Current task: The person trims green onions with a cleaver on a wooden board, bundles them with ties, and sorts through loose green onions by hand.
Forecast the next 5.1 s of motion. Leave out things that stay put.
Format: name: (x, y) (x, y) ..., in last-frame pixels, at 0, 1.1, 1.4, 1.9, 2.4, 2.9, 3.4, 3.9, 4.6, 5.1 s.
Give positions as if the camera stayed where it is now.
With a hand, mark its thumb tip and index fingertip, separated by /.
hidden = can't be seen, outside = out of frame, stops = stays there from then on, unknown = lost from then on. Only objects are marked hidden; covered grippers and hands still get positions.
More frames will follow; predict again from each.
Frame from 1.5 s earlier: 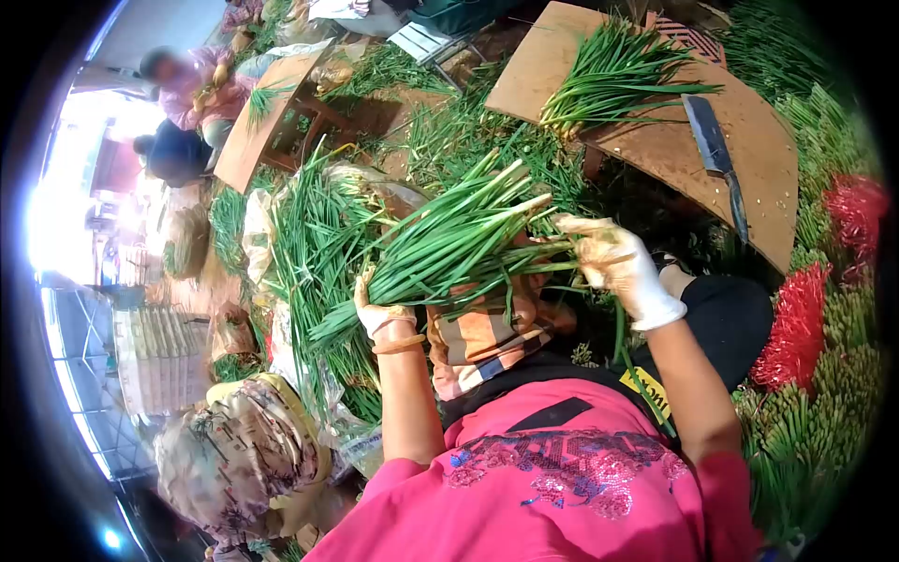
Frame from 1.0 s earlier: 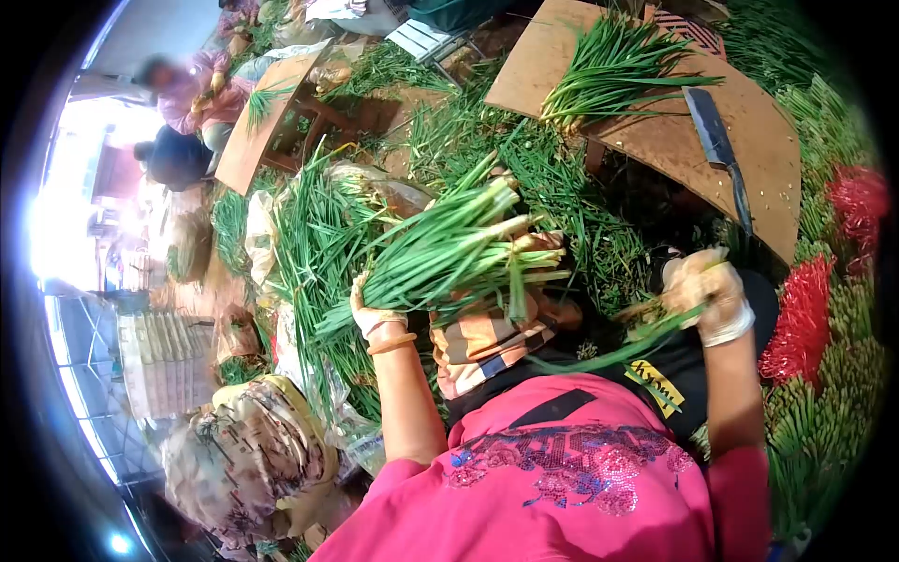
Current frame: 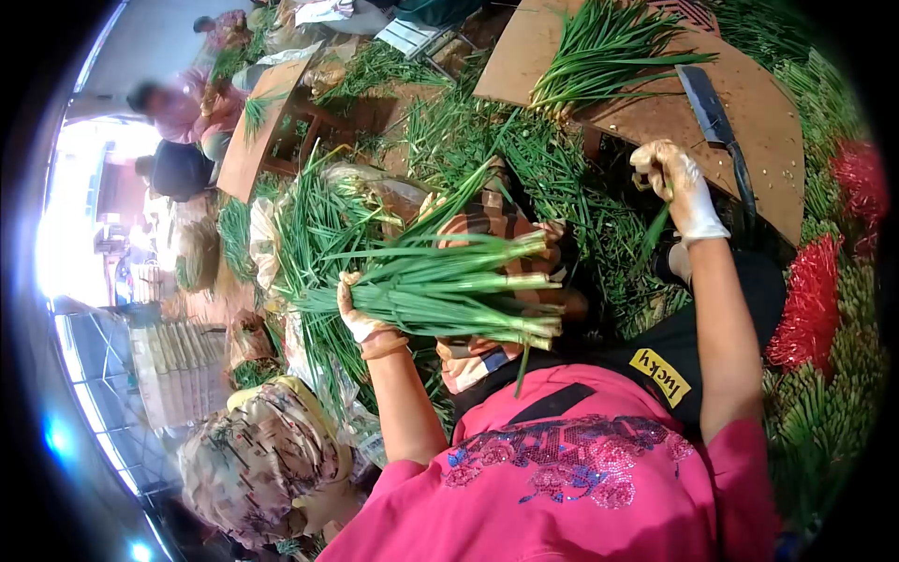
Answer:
bunch of peeled green onions: (438, 288) (434, 270) (433, 258) (437, 260) (435, 253) (416, 242) (409, 241) (421, 254) (382, 292) (381, 295)
left hand: (339, 287)/(344, 277) (353, 297)/(359, 282) (346, 292)/(354, 284) (341, 281)/(347, 279) (350, 286)/(358, 279) (337, 294)/(349, 271) (325, 290)/(334, 270) (320, 272)/(325, 258) (249, 286)/(248, 272) (245, 279)/(247, 268)
right hand: (653, 151)/(642, 158) (566, 239)/(559, 241) (557, 257)/(551, 279) (612, 247)/(598, 245) (588, 257)/(567, 259) (663, 270)/(651, 314) (549, 282)/(550, 280) (507, 305)/(499, 277) (527, 273)/(518, 270) (499, 321)/(499, 305)

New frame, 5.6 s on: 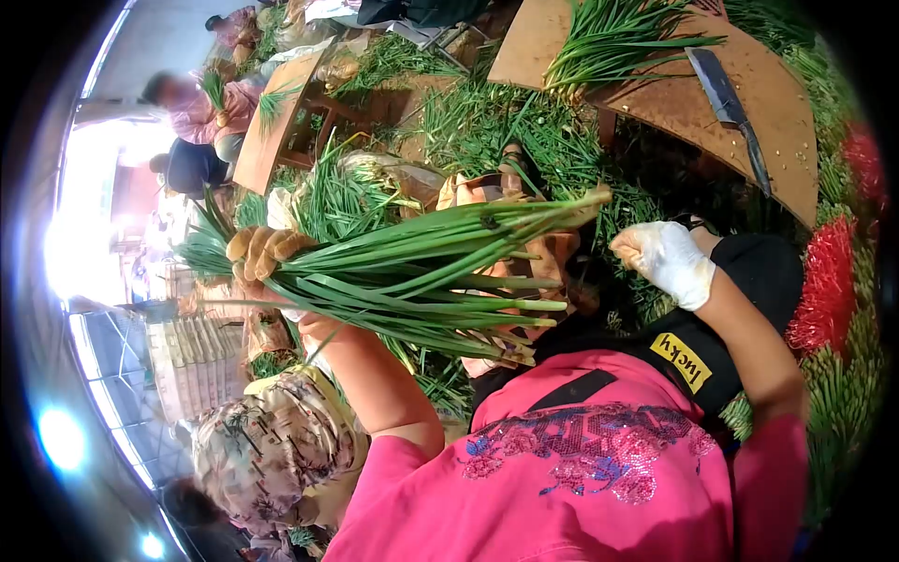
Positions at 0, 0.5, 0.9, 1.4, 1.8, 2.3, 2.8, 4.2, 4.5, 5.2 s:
bunch of peeled green onions: (393, 267) (399, 270) (401, 269) (511, 129) (702, 154) (777, 176) (671, 43) (643, 56) stops
left hand: (239, 268)/(236, 254) (244, 253)/(241, 243) (251, 247)/(250, 229) (452, 2)/outside (633, 205)/(646, 178) (560, 147)/(558, 128) (607, 73)/(584, 33) (309, 300)/(297, 292) (322, 290)/(314, 292) (300, 269)/(299, 271)
right hand: (627, 251)/(626, 254) (555, 236)/(544, 202) (711, 104)/(693, 96) (485, 188)/(489, 105) (741, 113)/(705, 79) (814, 143)/(789, 121) (691, 30)/(689, 44) (505, 125)/(482, 111) (475, 163)/(450, 151) (506, 158)/(493, 148)

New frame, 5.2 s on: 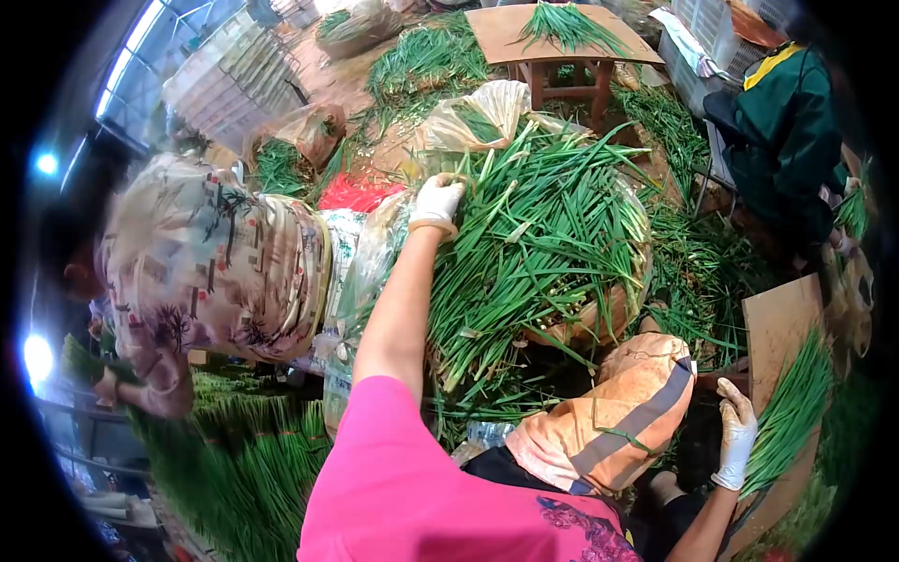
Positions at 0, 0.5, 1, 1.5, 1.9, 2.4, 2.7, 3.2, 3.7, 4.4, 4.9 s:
handful of untrimmed green onions: hidden hidden (502, 203) (540, 170) (566, 175) (573, 230) (593, 222) (596, 209) (628, 198) (570, 212) (558, 187)
bunch of long thick green onions: hidden hidden hidden hidden hidden hidden hidden hidden hidden (709, 243) (667, 245)
left hand: (474, 185)/(461, 177) (445, 179)/(441, 179) (482, 187)/(471, 185) (536, 155)/(503, 144) (565, 184)/(551, 164) (595, 235)/(584, 229) (590, 229)/(578, 219) (592, 217)/(577, 194) (594, 216)/(586, 199) (596, 218)/(595, 205) (579, 195)/(572, 184)
right hand: (725, 404)/(727, 384) (730, 404)/(731, 384) (718, 422)/(719, 402) (718, 423)/(718, 404) (722, 256)/(707, 250) (691, 189)/(661, 196) (710, 179)/(693, 173) (801, 251)/(811, 214) (760, 177)/(736, 167) (732, 148)/(717, 150) (717, 236)/(704, 242)

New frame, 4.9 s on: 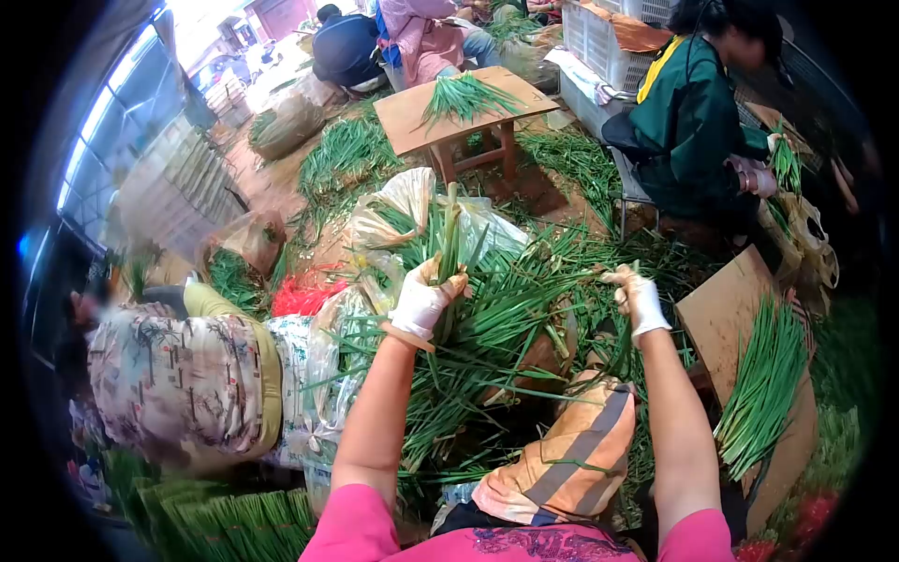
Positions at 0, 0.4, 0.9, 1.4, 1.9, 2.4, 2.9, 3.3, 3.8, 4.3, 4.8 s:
handful of untrimmed green onions: (447, 274) (408, 264) (502, 275) (481, 263) (430, 284) (509, 290) (362, 305) (480, 278) (435, 303) (402, 306) (430, 293)
bunch of long thick green onions: (576, 288) (578, 256) (573, 292) (625, 292) (680, 231) (554, 312) (640, 256) (550, 297) (650, 282) (634, 314) (549, 344)
left hand: (465, 276)/(460, 268) (423, 234)/(422, 214) (513, 281)/(519, 262) (512, 266)/(514, 260) (437, 262)/(442, 263) (526, 285)/(526, 258) (325, 245)/(332, 252) (515, 285)/(516, 272) (455, 286)/(456, 289) (415, 263)/(420, 257) (396, 237)/(411, 237)
right hand: (622, 263)/(612, 273) (660, 194)/(647, 197) (553, 201)/(544, 201) (587, 187)/(578, 164) (747, 157)/(731, 164) (541, 246)/(546, 247) (676, 166)/(670, 175) (531, 201)/(529, 202) (661, 162)/(650, 183) (644, 191)/(622, 186) (548, 270)/(553, 219)

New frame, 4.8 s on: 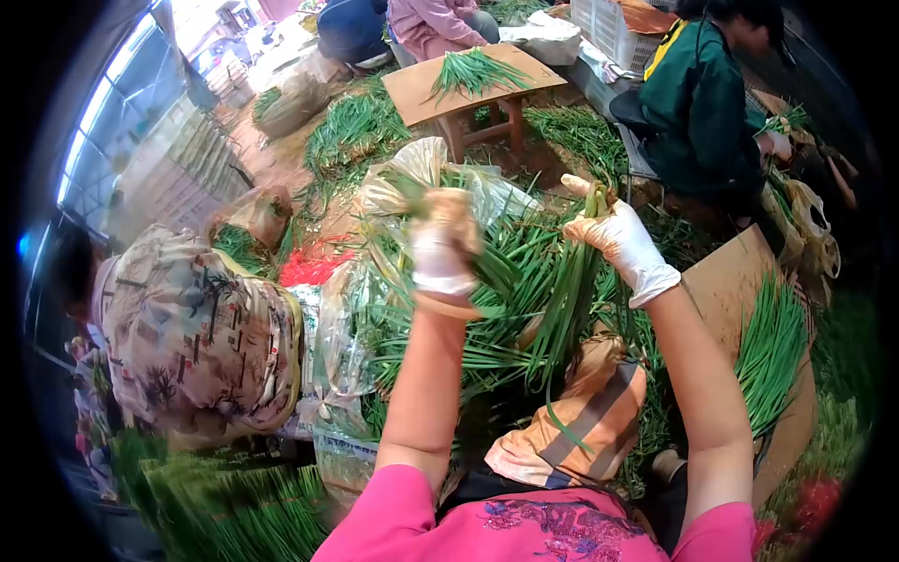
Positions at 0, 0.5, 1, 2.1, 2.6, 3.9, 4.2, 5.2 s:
handful of untrimmed green onions: (464, 246) (494, 262) (447, 261) (491, 262) (481, 268) (490, 220) (543, 346) (502, 374)
bunch of long thick green onions: (569, 295) (577, 318) (701, 251) hidden hidden hidden hidden hidden
small bunch of long green onions: hidden hidden hidden (640, 249) (622, 263) (636, 270) (598, 353) (732, 358)
left hand: (433, 195)/(446, 196) (493, 195)/(501, 200) (425, 176)/(427, 186) (494, 269)/(490, 266) (482, 281)/(484, 277) (527, 245)/(519, 229) (578, 352)/(569, 338) (519, 366)/(530, 328)
right hand: (568, 228)/(571, 184) (558, 262)/(559, 199) (800, 171)/(788, 168) (645, 276)/(639, 269) (597, 305)/(597, 297) (639, 254)/(640, 239) (610, 308)/(595, 294) (827, 284)/(806, 296)

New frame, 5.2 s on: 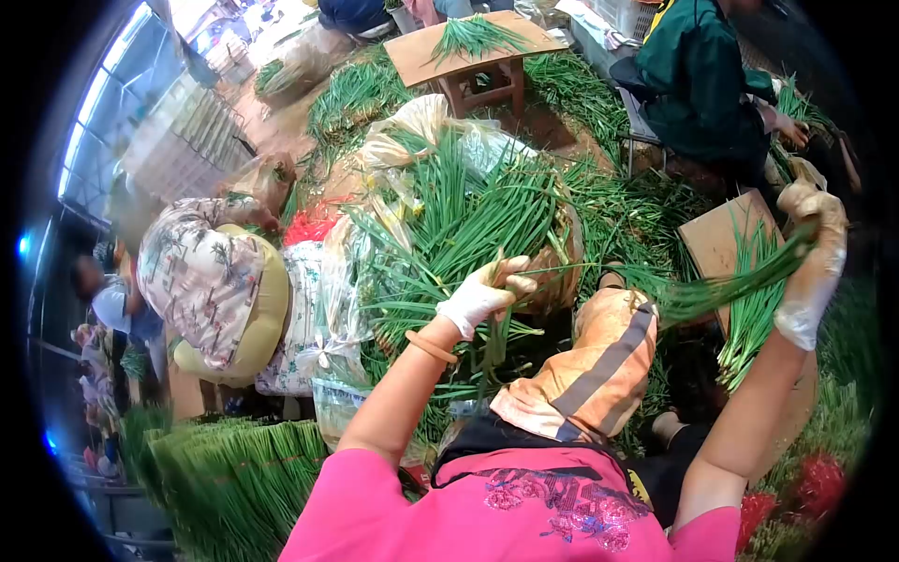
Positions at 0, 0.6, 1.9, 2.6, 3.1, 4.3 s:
small bunch of long green onions: (737, 281) (772, 273) (877, 247) hidden hidden hidden
few loose green onion stalks: hidden hidden hidden (489, 308) (760, 196) hidden
left hand: (512, 299)/(524, 262) (517, 334)/(523, 315) (409, 276)/(435, 254) (457, 303)/(467, 291) (367, 284)/(369, 269) (527, 372)/(526, 360)

